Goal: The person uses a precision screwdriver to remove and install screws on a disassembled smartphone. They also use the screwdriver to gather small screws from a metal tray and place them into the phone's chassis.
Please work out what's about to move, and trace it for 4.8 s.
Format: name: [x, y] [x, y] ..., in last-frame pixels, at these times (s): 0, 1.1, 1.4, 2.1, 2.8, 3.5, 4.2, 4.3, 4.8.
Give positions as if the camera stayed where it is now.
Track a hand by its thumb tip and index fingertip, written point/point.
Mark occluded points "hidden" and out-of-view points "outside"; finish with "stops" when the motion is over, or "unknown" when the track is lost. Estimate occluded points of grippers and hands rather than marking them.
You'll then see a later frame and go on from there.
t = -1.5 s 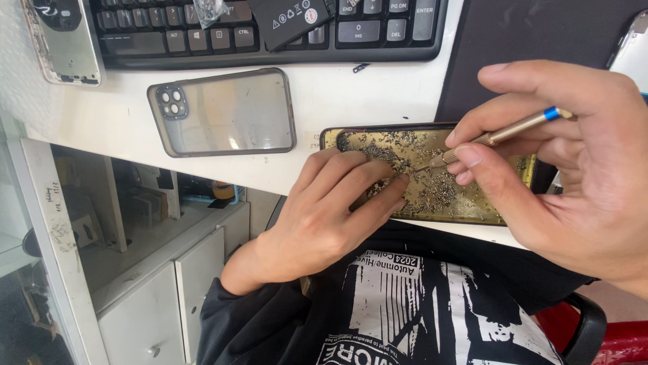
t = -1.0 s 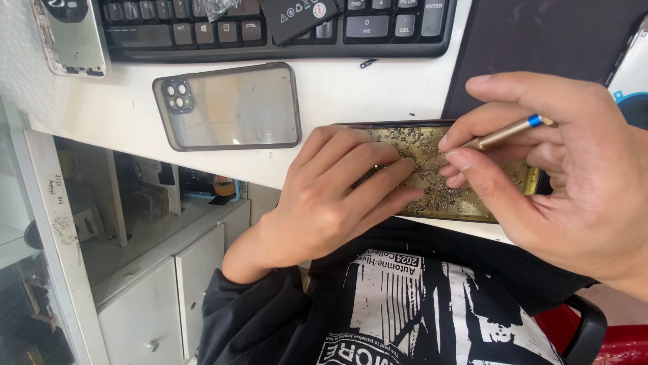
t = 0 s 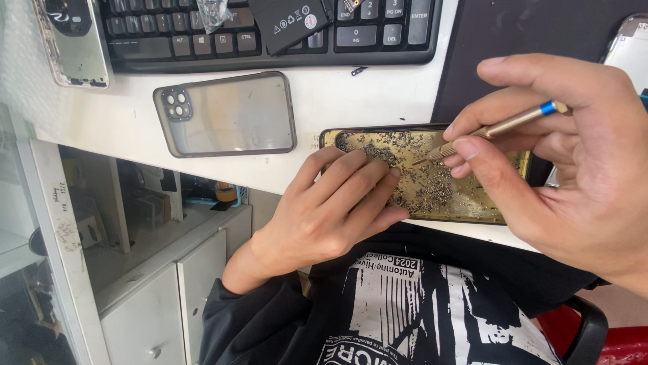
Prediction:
gold screwdriver with blue band: [491, 132] [512, 124] [517, 121] [502, 117] [492, 113] [462, 135] [482, 130] stops
left hand: [403, 212]/[390, 176] [415, 243]/[390, 171] [408, 250]/[372, 182] [430, 258]/[400, 162] [429, 239]/[392, 155] [416, 200]/[390, 147] [404, 160]/[398, 145] [403, 159]/[397, 147] [405, 164]/[394, 153]
right hand: [476, 141]/[502, 62] [494, 131]/[531, 46] [499, 125]/[532, 39] [486, 124]/[520, 46] [479, 119]/[508, 44] [433, 145]/[449, 98] [468, 135]/[487, 68] [470, 134]/[489, 67] [470, 133]/[494, 61]

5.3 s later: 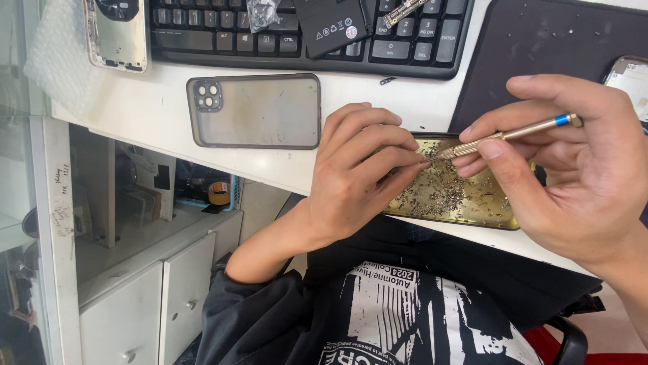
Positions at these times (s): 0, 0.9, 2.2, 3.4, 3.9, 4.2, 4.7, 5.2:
gold screwdriver with blue band: [503, 137] [497, 140] outside outside outside outside outside outside
open phone chassis with blue-ringed coil: [630, 89] [630, 89] outside [640, 149] [632, 150] [626, 149] [617, 146] [612, 144]
left hand: [422, 165]/[413, 159] [419, 168]/[413, 159] [584, 242]/[611, 225] [579, 240]/[607, 223] [581, 242]/[602, 225] [582, 243]/[603, 226] [579, 241]/[600, 222] [584, 241]/[607, 223]
right hand: [491, 144]/[517, 83] [484, 141]/[509, 86] outside outside outside outside outside outside

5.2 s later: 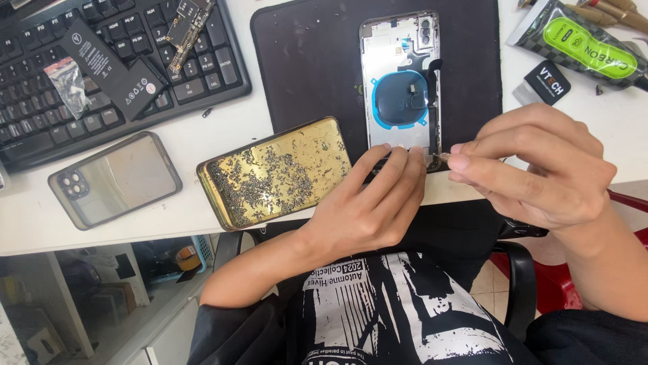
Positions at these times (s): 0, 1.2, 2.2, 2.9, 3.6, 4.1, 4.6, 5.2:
gold screwdriver with blue band: [446, 157] [541, 98] [552, 74] [516, 84] [525, 106] stops
gold tray of small screws: [274, 173] [289, 171] [144, 203] [153, 188] stops
small thin metal bracket: hidden hidden [246, 8] outside [355, 118] [408, 219] [414, 219] [415, 229]
left hand: [407, 183]/[412, 160] [303, 219]/[275, 153] [157, 256]/[87, 188] outside [272, 54]/[267, 55] [384, 228]/[392, 215] [397, 229]/[396, 213] [393, 235]/[391, 221]
right hand: [449, 167]/[449, 157] [588, 106]/[557, 104] [548, 58]/[558, 24] [515, 88]/[526, 72] [544, 89]/[552, 74] [416, 223]/[423, 214] [422, 213]/[434, 205] [426, 228]/[437, 224]

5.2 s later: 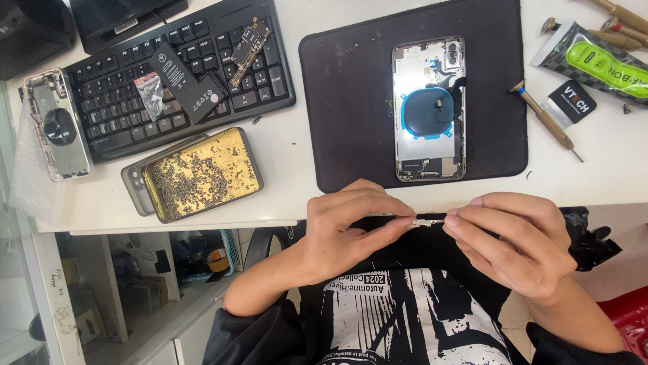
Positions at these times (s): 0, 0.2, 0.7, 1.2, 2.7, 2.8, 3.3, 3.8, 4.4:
small thin metal bracket: [429, 221] [428, 219] [419, 221] [414, 175] [415, 172] stops
left hand: [408, 224]/[407, 210] [411, 230]/[407, 216] [403, 231]/[400, 223] [394, 189]/[389, 176] [387, 195]/[397, 168] [390, 192]/[399, 167] [390, 196]/[408, 166] [399, 193]/[409, 168] [394, 200]/[411, 167]
right hand: [441, 224]/[450, 217] [441, 221]/[450, 216] [434, 224]/[438, 218] [437, 177]/[435, 167] [435, 185]/[428, 172] [433, 185]/[428, 172] [436, 188]/[428, 173] [437, 189]/[428, 172] [614, 124]/[617, 106]

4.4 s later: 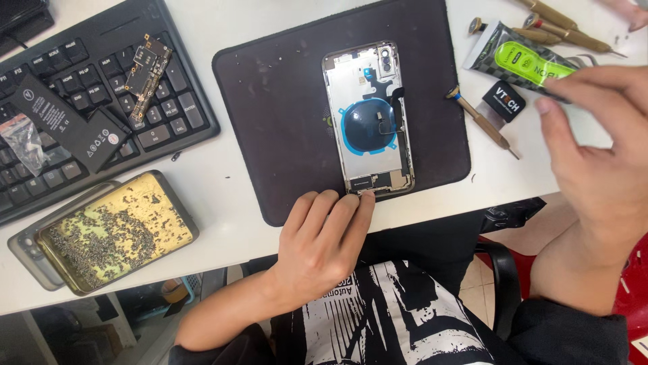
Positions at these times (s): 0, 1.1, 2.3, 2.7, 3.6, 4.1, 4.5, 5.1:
gold screwdriver with red band: [577, 38] [566, 132] [404, 194] [338, 200] hidden hidden [321, 197] [324, 196]
left hand: [352, 224]/[364, 190] [354, 221]/[361, 189] [351, 202]/[362, 190] [353, 209]/[359, 201] [359, 213]/[357, 202] [359, 219]/[353, 204] [359, 219]/[358, 200] [363, 218]/[360, 194]
right hand: [549, 116]/[552, 100] [608, 100]/[590, 78] [434, 177]/[394, 191] [381, 232]/[373, 205] [408, 239]/[370, 209] [414, 238]/[379, 203] [395, 234]/[370, 202] [396, 228]/[371, 195]

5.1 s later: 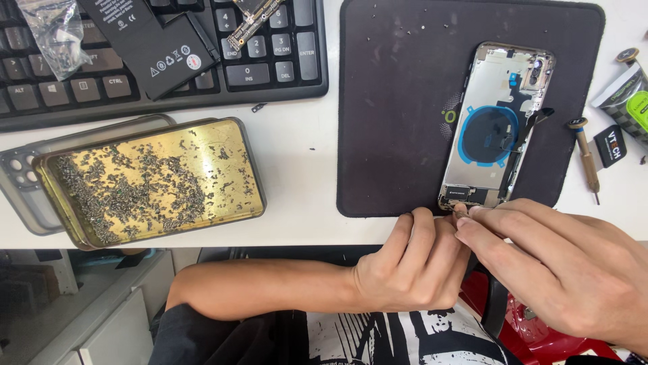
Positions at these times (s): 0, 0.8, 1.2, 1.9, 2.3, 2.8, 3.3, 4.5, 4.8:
gold screwdriver with red band: [462, 215] [461, 216] hidden hidden hidden hidden hidden [565, 209] [594, 188]
open phone chassis with blue-ringed coil: [495, 129] [495, 128] [497, 130] [497, 128] [496, 128] [493, 126] [491, 127] [520, 133] [520, 133]
small thin metal bracket: [458, 204] [457, 205] [465, 206] [462, 204] hidden hidden hidden [473, 202] [456, 198]
left hand: [447, 237]/[450, 211] [448, 240]/[449, 214] [447, 228]/[446, 205] [448, 222]/[442, 203] [448, 222]/[436, 207] [445, 222]/[440, 205] [450, 222]/[445, 202] [491, 222]/[490, 212] [412, 151]/[423, 130]
right hand: [485, 259]/[470, 218] [485, 250]/[480, 219] [483, 257]/[472, 221] [494, 256]/[467, 217] [486, 258]/[457, 217] [489, 251]/[464, 209] [486, 252]/[457, 200] [550, 207]/[591, 149] [581, 190]/[621, 173]

